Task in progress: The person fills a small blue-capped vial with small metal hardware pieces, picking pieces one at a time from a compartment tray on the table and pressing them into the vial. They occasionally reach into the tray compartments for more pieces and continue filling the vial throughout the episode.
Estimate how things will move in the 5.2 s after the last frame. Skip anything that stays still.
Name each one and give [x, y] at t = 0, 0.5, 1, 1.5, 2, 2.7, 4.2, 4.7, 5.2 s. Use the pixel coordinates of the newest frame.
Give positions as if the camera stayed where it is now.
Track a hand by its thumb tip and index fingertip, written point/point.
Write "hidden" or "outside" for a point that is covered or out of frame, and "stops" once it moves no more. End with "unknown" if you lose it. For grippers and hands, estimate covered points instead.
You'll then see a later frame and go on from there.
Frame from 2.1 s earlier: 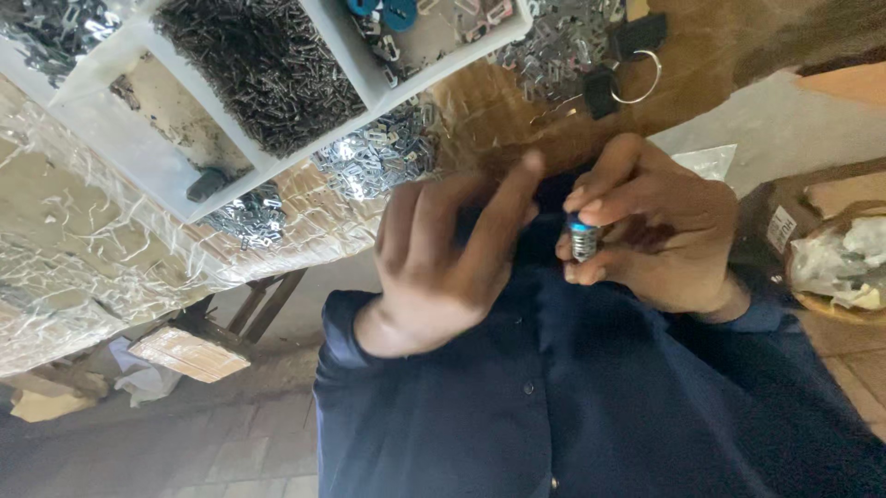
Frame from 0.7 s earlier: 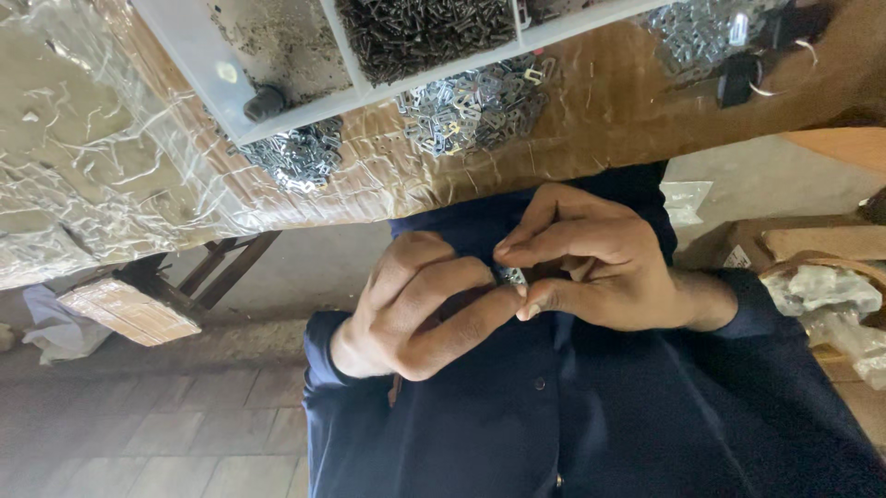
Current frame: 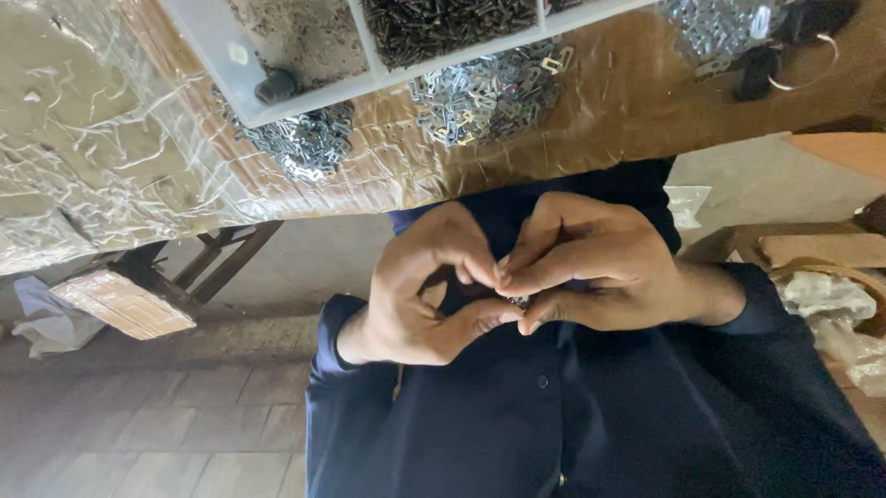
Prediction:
blue-capped metal cylinder (vial): [516, 295] [608, 258] [540, 240] [537, 235] [629, 271] [591, 171] [603, 150] [601, 132] [589, 132]
black-headed keys on a ring: [786, 55] [786, 55] [786, 55] [786, 55] [786, 55] [482, 260] [576, 223] [551, 237] [580, 199]
left hand: [519, 312]/[505, 275] [498, 189]/[513, 160] [458, 232]/[454, 232] [533, 262]/[526, 254] [665, 291]/[679, 214] [497, 241]/[488, 223] [586, 210]/[602, 194] [572, 223]/[562, 208] [592, 173]/[594, 165]
right hand: [533, 321]/[517, 281] [606, 281]/[613, 231] [544, 274]/[549, 215] [543, 268]/[552, 219] [646, 268]/[666, 244] [596, 181]/[612, 165] [616, 167]/[622, 134] [603, 142]/[618, 129] [595, 146]/[610, 128]

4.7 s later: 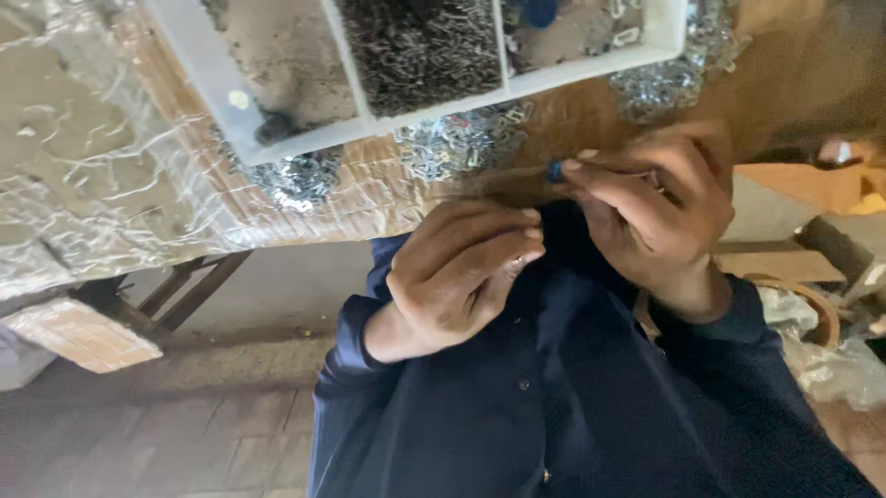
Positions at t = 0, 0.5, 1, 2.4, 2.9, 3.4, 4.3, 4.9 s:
black-headed keys on a ring: [516, 263] [542, 230] [522, 247] hidden hidden hidden hidden hidden
blue-capped metal cylinder (vial): hidden hidden hidden hidden [295, 132] outside [481, 20] [484, 21]
left hand: [535, 250]/[525, 238] [551, 207]/[551, 201] [507, 290]/[511, 268] [275, 154]/[250, 142] [335, 146]/[319, 129] [409, 24]/[403, 2] [456, 48]/[423, 20] [454, 68]/[419, 44]
right hand: [560, 180]/[572, 170] [554, 184]/[564, 170] [570, 189]/[585, 175] [475, 242]/[508, 170] [439, 97]/[418, 26] outside [497, 34]/outside [505, 51]/outside

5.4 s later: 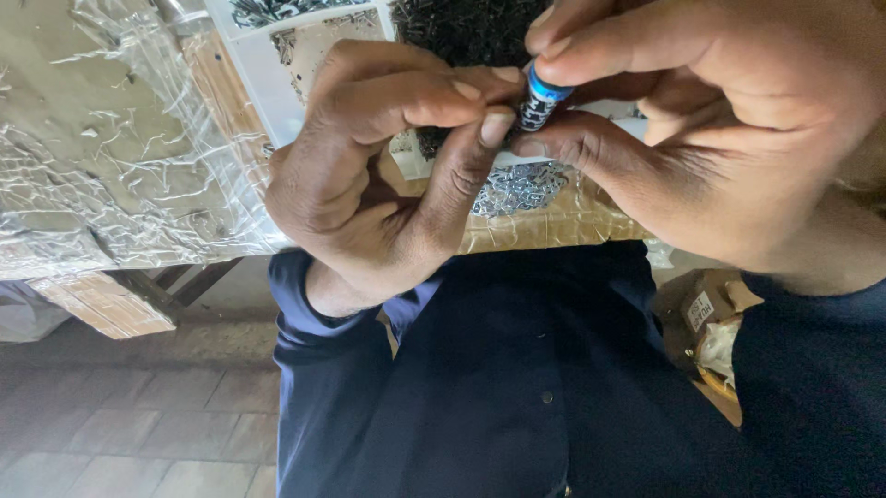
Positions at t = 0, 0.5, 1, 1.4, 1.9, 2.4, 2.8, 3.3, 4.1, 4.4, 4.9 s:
blue-capped metal cylinder (vial): [541, 98] [540, 98] [538, 90] [552, 64] [556, 64] [544, 103] [535, 100] [554, 60] [543, 77] [532, 90] [527, 96]
left hand: [493, 114]/[459, 87] [505, 128]/[457, 130] [515, 94]/[468, 77] [507, 88]/[496, 63] [519, 74]/[487, 55] [498, 120]/[441, 110] [524, 119]/[457, 126] [525, 69]/[489, 44] [524, 108]/[496, 87] [522, 116]/[492, 102] [525, 110]/[493, 100]
right hand: [553, 123]/[560, 51] [547, 123]/[551, 65] [538, 111]/[549, 67] [569, 114]/[577, 31] [564, 114]/[573, 28] [550, 139]/[560, 52] [548, 136]/[554, 67] [568, 115]/[571, 72] [560, 123]/[557, 47] [555, 120]/[553, 67] [557, 112]/[543, 70]

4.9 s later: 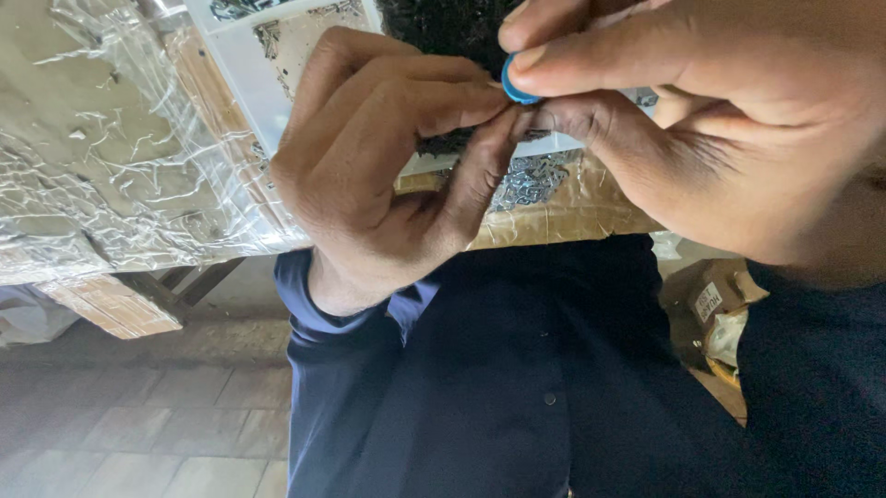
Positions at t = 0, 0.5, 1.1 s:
blue-capped metal cylinder (vial): [522, 83] [545, 55] [540, 85]
left hand: [520, 98]/[485, 88] [503, 91]/[481, 67] [484, 104]/[419, 61]
right hand: [554, 99]/[537, 54] [556, 103]/[573, 23] [555, 143]/[566, 53]

